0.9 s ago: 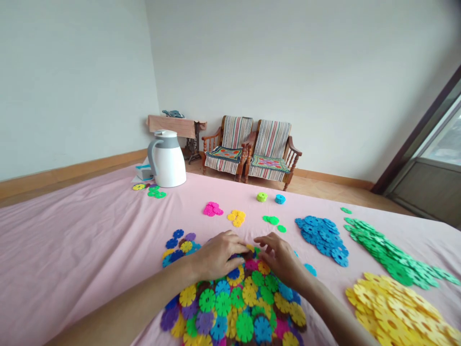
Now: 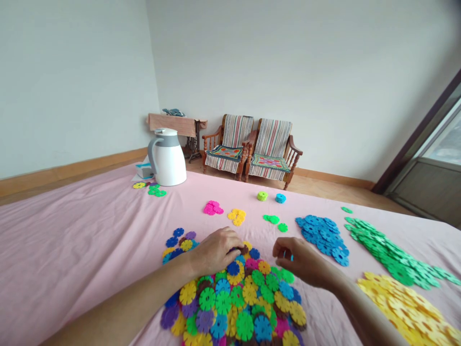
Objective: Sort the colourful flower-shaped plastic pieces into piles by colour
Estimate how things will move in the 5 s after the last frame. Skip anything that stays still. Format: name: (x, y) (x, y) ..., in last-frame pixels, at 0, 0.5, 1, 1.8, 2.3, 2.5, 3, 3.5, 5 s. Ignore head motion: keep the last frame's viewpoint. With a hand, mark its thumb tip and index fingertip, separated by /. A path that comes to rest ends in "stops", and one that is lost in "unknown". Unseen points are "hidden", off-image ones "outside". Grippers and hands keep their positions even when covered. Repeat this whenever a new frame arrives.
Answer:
green flower piece: (277, 274) (277, 272) (274, 252) (270, 225) stops
green flower piece: (287, 276) (287, 276) (287, 276) (287, 271) (276, 231) (271, 234) stops
green flower piece: (272, 282) (272, 282) (272, 282) (272, 282) (272, 282) (272, 282) (269, 278) (276, 238) hidden
right hand: (283, 260)/(279, 260) (286, 277)/(280, 273) (288, 248)/(287, 252) (297, 277)/(288, 268) (280, 245)/(279, 245) (268, 272)/(261, 267) (266, 285)/(255, 275) (280, 240)/(280, 240) (275, 254)/(276, 255)

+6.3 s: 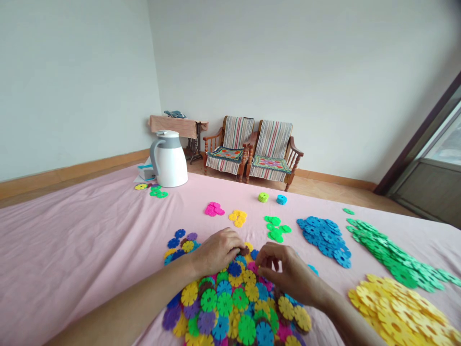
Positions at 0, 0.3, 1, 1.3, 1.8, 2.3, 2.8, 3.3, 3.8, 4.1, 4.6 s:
green flower piece: (241, 299) (241, 299) (275, 232) hidden hidden hidden hidden hidden hidden hidden hidden
heap of mixed-colour flower pieces: (232, 297) (232, 297) (232, 297) (231, 296) (227, 295) (224, 288) (219, 277) (223, 281) stops
left hand: (242, 251)/(248, 254) (242, 247)/(247, 251) (241, 244)/(248, 248) (260, 322)/(272, 288) (239, 335)/(261, 304) outside/(277, 302) (285, 339)/(289, 328) (237, 246)/(240, 237) (220, 235)/(231, 237) (216, 234)/(225, 241) (215, 233)/(224, 237)
right hand: (263, 270)/(260, 272) (255, 308)/(240, 293) (278, 235)/(276, 231) (272, 241)/(268, 241) (269, 243)/(265, 243) (277, 237)/(273, 236) (282, 235)/(279, 234) (269, 242)/(259, 238) (253, 240)/(243, 243) (254, 234)/(244, 236) (237, 235)/(236, 231)

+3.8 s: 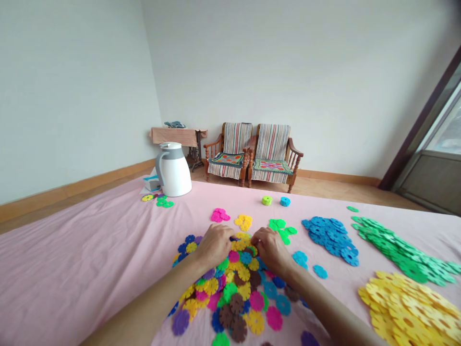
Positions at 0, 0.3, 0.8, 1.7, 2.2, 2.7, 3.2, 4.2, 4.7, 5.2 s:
yellow flower piece: hidden hidden hidden hidden (244, 244) (246, 226) hidden hidden hidden hidden
yellow flower piece: hidden hidden hidden hidden hidden hidden hidden (256, 246) (260, 243) (252, 226)
right hand: (260, 243)/(251, 247) (260, 237)/(251, 240) (244, 239)/(242, 236) (244, 241)/(243, 237) (245, 246)/(246, 242) (249, 231)/(248, 232) (249, 260)/(245, 250) (260, 250)/(255, 244) (265, 248)/(261, 244) (258, 238)/(256, 238)

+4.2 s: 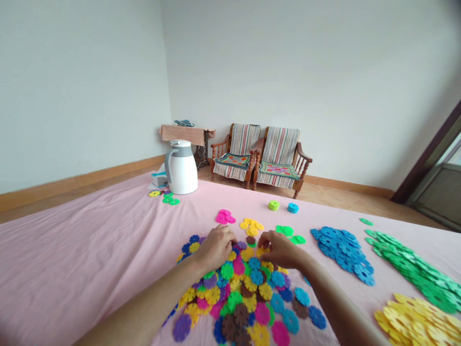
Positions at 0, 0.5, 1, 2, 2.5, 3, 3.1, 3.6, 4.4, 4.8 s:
yellow flower piece: (262, 252) (266, 249) (259, 231) hidden hidden hidden hidden hidden hidden hidden
green flower piece: hidden hidden hidden (252, 245) (252, 245) (251, 246) (252, 246) (289, 229) hidden hidden
yellow flower piece: hidden hidden hidden hidden hidden hidden hidden (250, 257) (251, 251) (253, 230)
right hand: (267, 257)/(261, 250) (272, 255)/(268, 250) (265, 244)/(263, 243) (272, 244)/(267, 248) (260, 242)/(253, 239) (255, 249)/(249, 244) (255, 251)/(251, 246) (289, 230)/(285, 225) (256, 255)/(253, 249) (262, 238)/(259, 236)

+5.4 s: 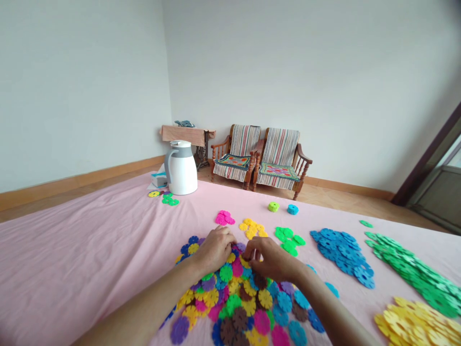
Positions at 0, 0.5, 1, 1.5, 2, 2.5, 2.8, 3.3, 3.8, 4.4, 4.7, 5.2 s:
yellow flower piece: (245, 261) (246, 257) (255, 245) (263, 235) (263, 235) hidden hidden hidden hidden hidden hidden hidden
yellow flower piece: hidden hidden hidden hidden hidden (263, 265) (263, 265) (263, 264) (264, 233) stops
right hand: (255, 263)/(248, 263) (250, 257)/(246, 259) (255, 250)/(250, 251) (268, 233)/(263, 232) (248, 266)/(247, 261) (261, 237)/(259, 237) (267, 252)/(263, 252) (269, 268)/(265, 260) (270, 235)/(266, 234) (258, 277)/(252, 267) (244, 277)/(240, 262) (245, 272)/(243, 263)

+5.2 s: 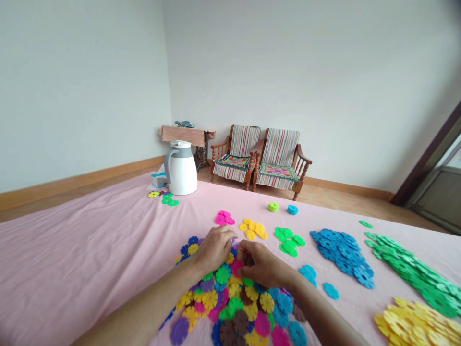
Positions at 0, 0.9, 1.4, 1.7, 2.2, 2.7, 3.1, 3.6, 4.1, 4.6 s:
purple flower piece: (242, 247) (242, 247) (242, 247) (242, 247) (242, 247) (248, 244) (246, 242) (246, 240) (199, 215) hidden
left hand: (233, 239)/(242, 241) (215, 224)/(223, 219) (231, 243)/(238, 241) (231, 248)/(238, 240) (237, 240)/(242, 240) (245, 246)/(249, 242) (244, 251)/(248, 243) (244, 247)/(246, 246) (197, 216)/(200, 215) (201, 247)/(205, 239)
right hand: (245, 273)/(243, 264) (274, 260)/(273, 264) (275, 262)/(274, 265) (275, 263)/(274, 265) (275, 264)/(272, 265) (277, 266)/(272, 267) stops

